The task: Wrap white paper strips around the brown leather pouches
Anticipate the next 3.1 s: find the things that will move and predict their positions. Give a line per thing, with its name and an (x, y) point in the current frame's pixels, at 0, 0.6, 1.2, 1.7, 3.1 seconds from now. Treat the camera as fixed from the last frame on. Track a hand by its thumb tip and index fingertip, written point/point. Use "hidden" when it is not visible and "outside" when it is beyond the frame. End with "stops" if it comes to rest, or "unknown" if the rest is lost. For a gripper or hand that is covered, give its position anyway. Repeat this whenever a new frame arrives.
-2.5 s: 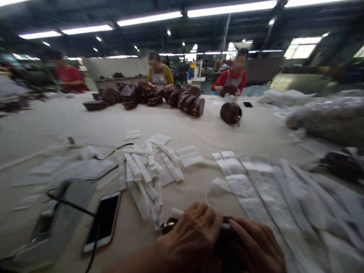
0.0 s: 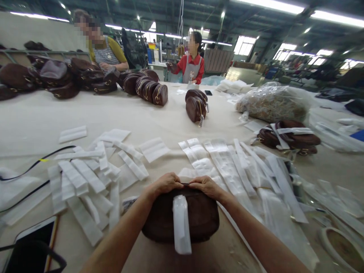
wide white paper strip: (181, 224) (181, 224) (181, 224) (182, 216) (180, 218)
right hand: (188, 184)/(187, 190) (190, 170)/(185, 169) (190, 172)/(186, 172) (187, 203)/(186, 205) (190, 260)/(179, 255)

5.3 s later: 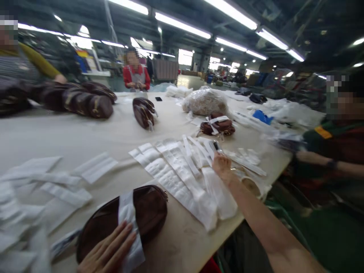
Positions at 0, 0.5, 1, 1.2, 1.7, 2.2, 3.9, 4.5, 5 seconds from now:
brown leather pouch: (124, 224) (140, 209) (131, 226) (128, 224) stops
wide white paper strip: (130, 226) (135, 208) (130, 229) (130, 228) (131, 224) (130, 224) (130, 228) stops
long white paper strip: (212, 154) (201, 166) (184, 183) (175, 193) (178, 203) (178, 203) (122, 265) (124, 255) (124, 255)
left hand: (117, 253)/(137, 237) (139, 240)/(145, 229) (129, 251)/(137, 237) (124, 249)/(136, 235) (124, 257)/(138, 241) (125, 255)/(138, 238) (122, 256)/(137, 235) (125, 255)/(137, 238) (122, 256)/(132, 245)

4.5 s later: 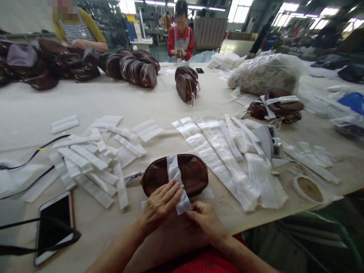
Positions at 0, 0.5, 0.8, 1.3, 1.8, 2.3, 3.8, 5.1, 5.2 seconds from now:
left hand: (173, 199)/(183, 192) (172, 199)/(179, 195) (169, 199)/(177, 194) (171, 201)/(178, 195) (172, 204)/(177, 203) (179, 204)/(177, 202) (181, 199)/(180, 197) (176, 201)/(182, 197) (175, 201)/(181, 197)

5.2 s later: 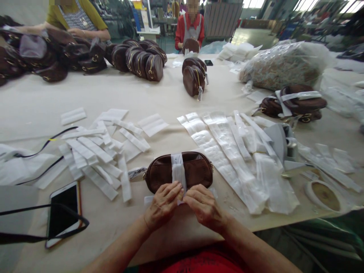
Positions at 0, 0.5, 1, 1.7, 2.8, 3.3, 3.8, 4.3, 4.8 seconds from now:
brown leather pouch: (179, 174) (181, 174) (181, 175) (180, 175) (172, 175) (171, 175) (171, 174) (180, 173) (186, 174)
piece of clear tape: hidden hidden hidden hidden (311, 159) (311, 170) (310, 181) (197, 196) (177, 176)
right hand: (190, 201)/(183, 206) (186, 188)/(179, 192) (182, 179)/(182, 187) (181, 182)/(182, 187) (319, 155)/(317, 160) unknown

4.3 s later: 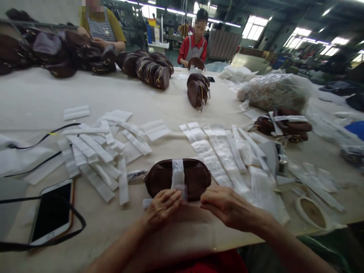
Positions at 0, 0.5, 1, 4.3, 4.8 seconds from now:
brown leather pouch: (178, 180) (177, 180) (178, 180) (318, 129) (318, 129)
brown leather pouch: (197, 94) (197, 94) (197, 94) (196, 94) (195, 102)
piece of clear tape: (197, 202) (178, 182) (181, 172) hidden hidden
right hand: (205, 203)/(207, 209) (181, 184)/(182, 187) (183, 172)/(184, 169) (197, 94)/(200, 91) (200, 100)/(201, 97)

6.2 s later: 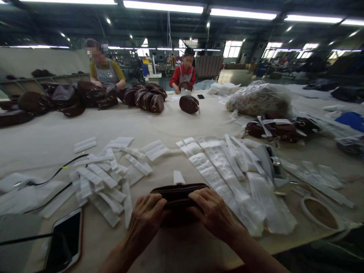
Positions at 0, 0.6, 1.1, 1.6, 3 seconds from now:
brown leather pouch: (179, 205) (179, 206) (170, 207) (176, 207) (173, 213)
left hand: (168, 207)/(166, 203) (170, 202)/(169, 195) (195, 231)/(197, 212) (170, 210)/(168, 192) (148, 169)/(149, 161)
right hand: (190, 206)/(190, 198) (196, 191)/(192, 185) (185, 204)/(172, 195) (185, 203)/(179, 192) (188, 204)/(185, 198)

